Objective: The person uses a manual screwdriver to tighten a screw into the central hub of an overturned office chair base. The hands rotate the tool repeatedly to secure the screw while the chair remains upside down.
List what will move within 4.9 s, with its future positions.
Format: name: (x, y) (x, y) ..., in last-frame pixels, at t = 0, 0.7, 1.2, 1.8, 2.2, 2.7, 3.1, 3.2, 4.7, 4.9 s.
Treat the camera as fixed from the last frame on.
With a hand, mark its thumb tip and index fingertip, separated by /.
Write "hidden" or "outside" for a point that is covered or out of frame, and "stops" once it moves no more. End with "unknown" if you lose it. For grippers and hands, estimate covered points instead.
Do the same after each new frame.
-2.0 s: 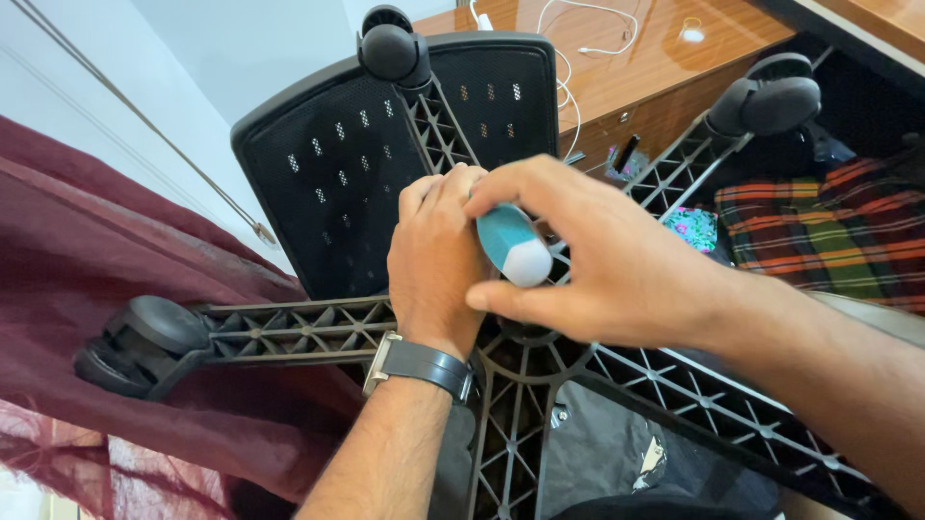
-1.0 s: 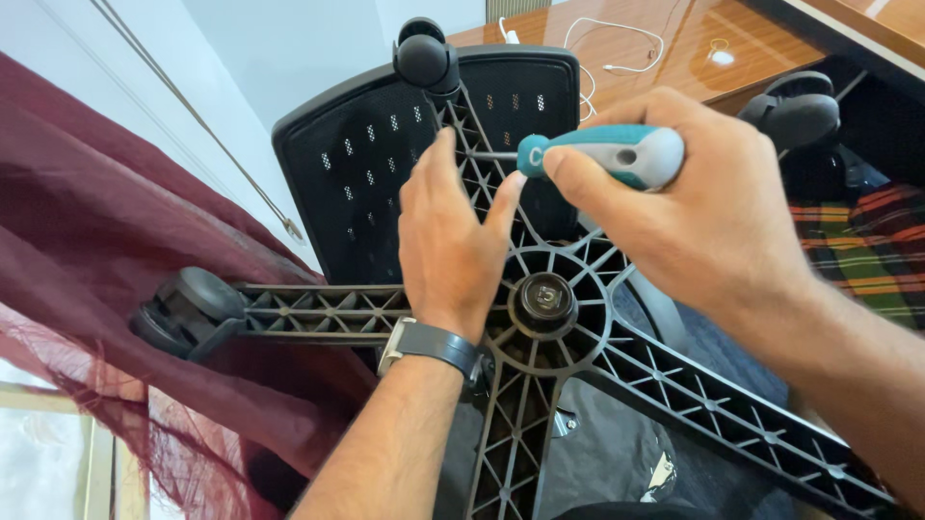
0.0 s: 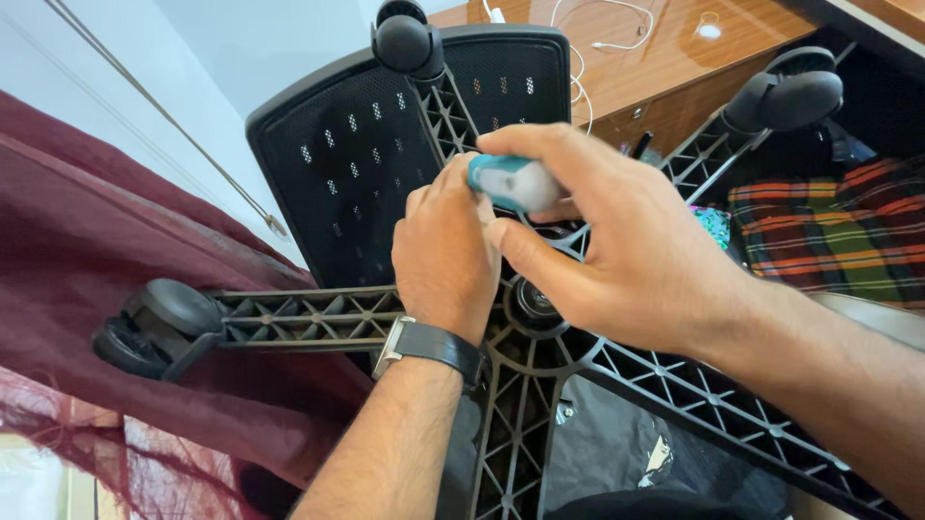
teal and grey screwdriver: (502, 179) (500, 184) (502, 193) (509, 181) (514, 188) (510, 203) (516, 195) (500, 190) (514, 185) (507, 186)
right hand: (501, 236)/(498, 151) (497, 220)/(520, 153) (492, 234)/(519, 158) (499, 222)/(532, 141) (497, 233)/(516, 133) (504, 255)/(499, 178) (510, 237)/(562, 185) (501, 252)/(521, 145) (507, 221)/(533, 150) (509, 246)/(501, 152)

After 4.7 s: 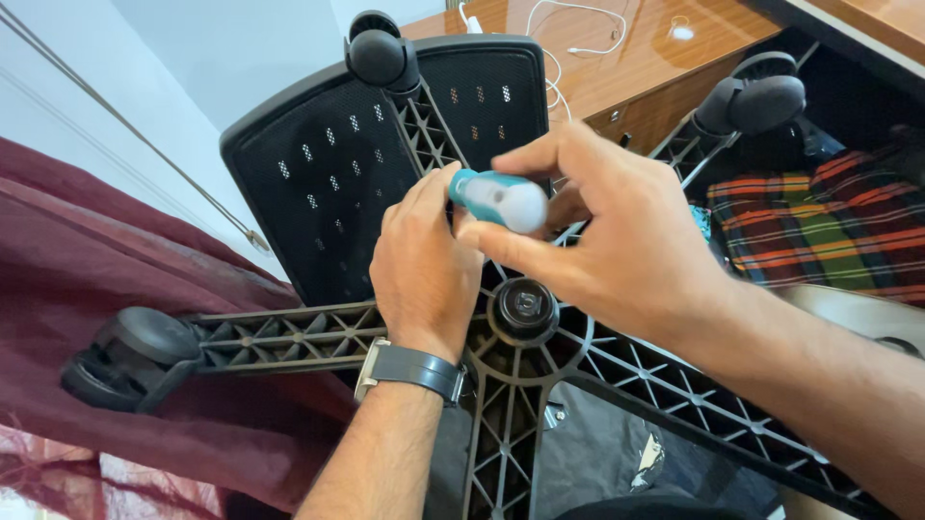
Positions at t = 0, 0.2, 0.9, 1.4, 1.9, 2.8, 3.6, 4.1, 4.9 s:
teal and grey screwdriver: (491, 198) (483, 201) (491, 191) (498, 206) (506, 184) (482, 179) (483, 180) (483, 187) (481, 206)
left hand: (466, 203)/(461, 165) (461, 215)/(465, 168) (472, 218)/(465, 188) (468, 215)/(457, 185) (478, 201)/(462, 181) (462, 202)/(460, 185) (464, 210)/(460, 186) (456, 215)/(459, 167) (471, 219)/(468, 195)
right hand: (483, 236)/(507, 164) (483, 263)/(471, 170) (485, 231)/(510, 155) (484, 245)/(533, 178) (502, 197)/(505, 143) (503, 214)/(509, 137) (497, 215)/(506, 132) (477, 221)/(491, 144) (485, 242)/(465, 170)

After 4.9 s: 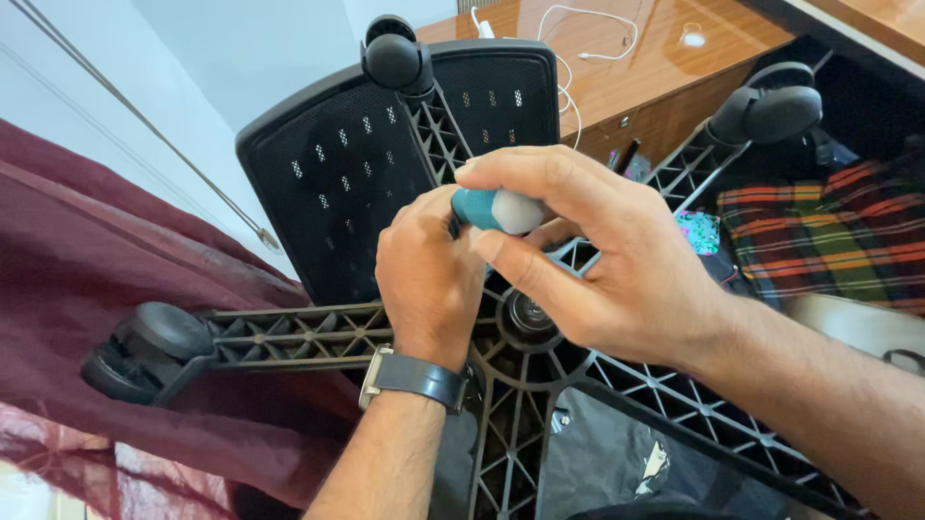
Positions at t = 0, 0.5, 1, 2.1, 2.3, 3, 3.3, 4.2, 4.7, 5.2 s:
teal and grey screwdriver: (488, 209) (487, 213) (496, 202) (489, 217) (493, 214) (509, 184) (510, 207) (537, 189) (526, 205) (521, 189)
left hand: (478, 223)/(476, 199) (483, 225)/(475, 193) (468, 226)/(467, 175) (479, 217)/(477, 182) (473, 217)/(476, 186) (487, 228)/(482, 209) (495, 240)/(489, 218) (488, 217)/(483, 203) (492, 222)/(492, 202) (485, 218)/(488, 196)
right hand: (491, 245)/(473, 174) (497, 249)/(471, 178) (489, 240)/(513, 160) (482, 257)/(487, 174) (495, 271)/(493, 169) (504, 231)/(517, 155) (487, 244)/(517, 156) (501, 209)/(533, 156) (527, 234)/(519, 160) (530, 232)/(537, 145)

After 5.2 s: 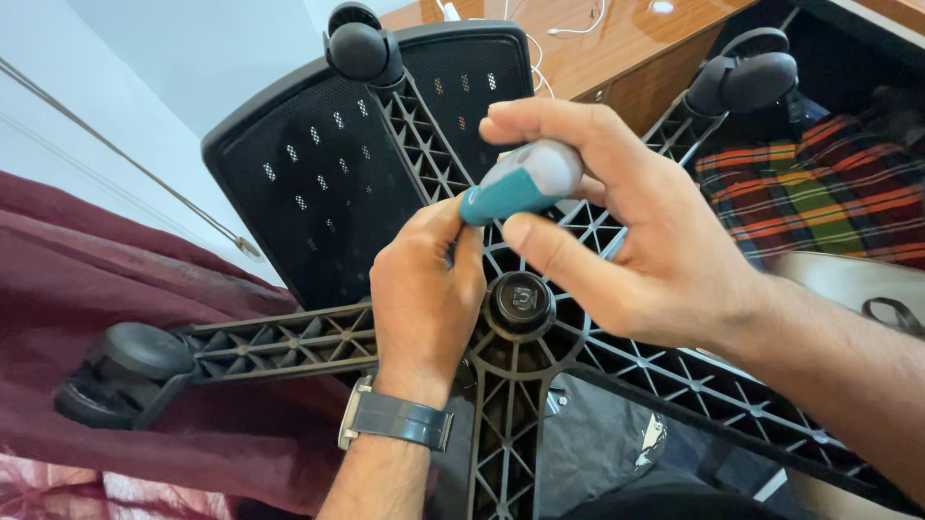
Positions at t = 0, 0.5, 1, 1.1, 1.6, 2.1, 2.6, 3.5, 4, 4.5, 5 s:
teal and grey screwdriver: (512, 186) (514, 187) (511, 177) (511, 181) (510, 187) (505, 200) (511, 186) (509, 200) (501, 209) (501, 201) (500, 191)
right hand: (523, 234)/(528, 139) (494, 210)/(518, 134) (500, 201)/(540, 126) (509, 209)/(518, 117) (510, 212)/(525, 135) (520, 248)/(509, 173) (501, 207)/(496, 135) (490, 222)/(515, 151) (527, 253)/(514, 185) (497, 239)/(499, 151) (481, 227)/(498, 147)

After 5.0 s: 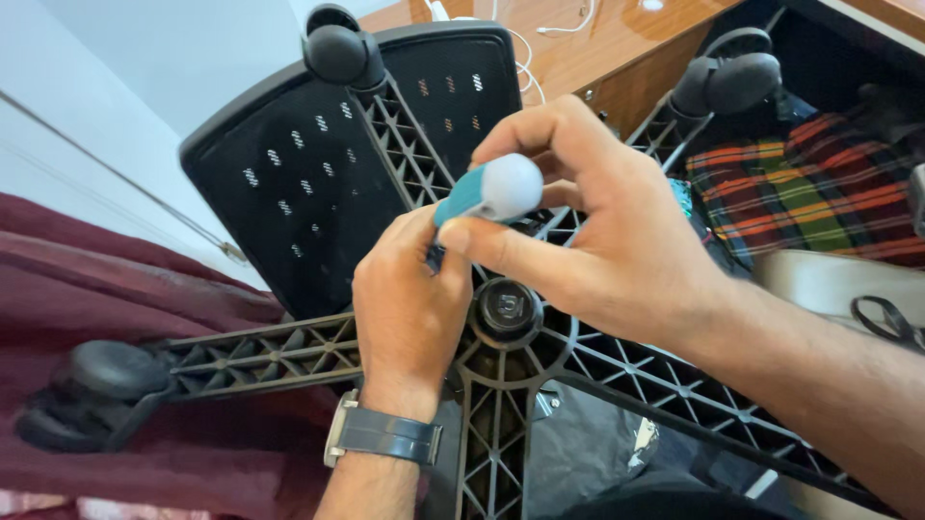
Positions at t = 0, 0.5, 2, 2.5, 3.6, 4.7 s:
right hand: (459, 235)/(476, 151) (494, 257)/(504, 162) (495, 256)/(484, 168) (472, 237)/(496, 165) (475, 227)/(511, 151) (487, 228)/(503, 149)

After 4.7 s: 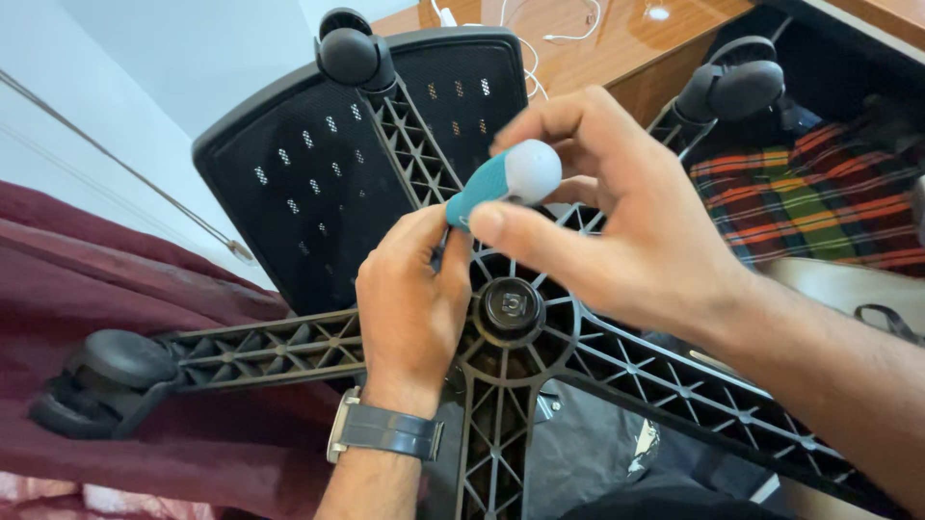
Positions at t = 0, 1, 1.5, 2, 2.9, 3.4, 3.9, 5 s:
teal and grey screwdriver: (494, 183) (491, 197) (488, 207) (483, 223) (481, 225) (476, 232) (470, 236) (489, 220)
left hand: (465, 224)/(461, 209) (472, 227)/(463, 206) (458, 229)/(461, 203) (462, 243)/(466, 211) stops
right hand: (488, 222)/(503, 144) (470, 240)/(500, 153) (509, 254)/(491, 170) (489, 263)/(495, 176) (478, 271)/(472, 173) (490, 288)/(477, 180) (487, 283)/(469, 189) (481, 264)/(496, 168)

